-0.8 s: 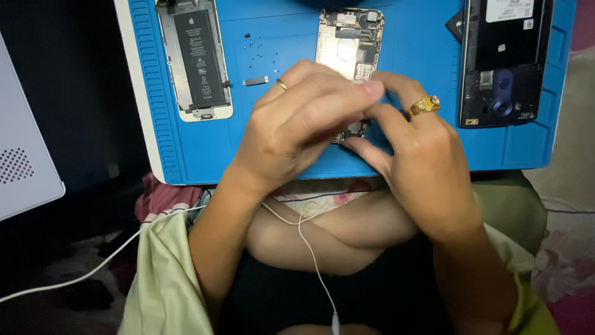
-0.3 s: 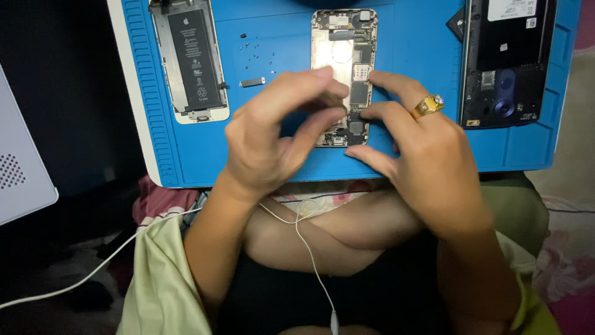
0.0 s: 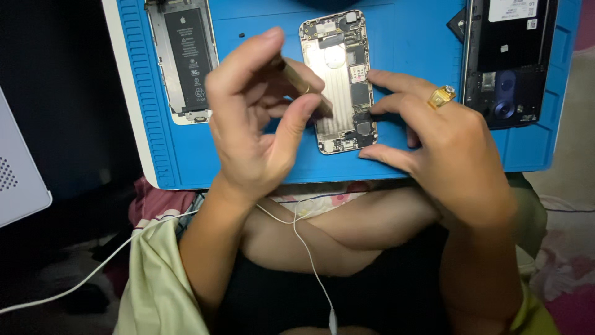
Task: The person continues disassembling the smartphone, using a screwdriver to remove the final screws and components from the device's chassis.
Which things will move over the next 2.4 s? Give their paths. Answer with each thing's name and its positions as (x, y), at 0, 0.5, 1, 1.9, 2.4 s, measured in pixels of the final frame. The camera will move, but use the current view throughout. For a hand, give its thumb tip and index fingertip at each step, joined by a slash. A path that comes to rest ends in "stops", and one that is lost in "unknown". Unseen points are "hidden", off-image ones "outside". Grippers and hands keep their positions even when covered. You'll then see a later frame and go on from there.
gold precision screwdriver: (300, 84) (333, 103) (332, 107) (339, 121) (335, 124)
left hand: (313, 97)/(274, 38) (328, 126)/(353, 115) (334, 137)/(352, 121) (342, 149)/(358, 129) (339, 149)/(358, 126)

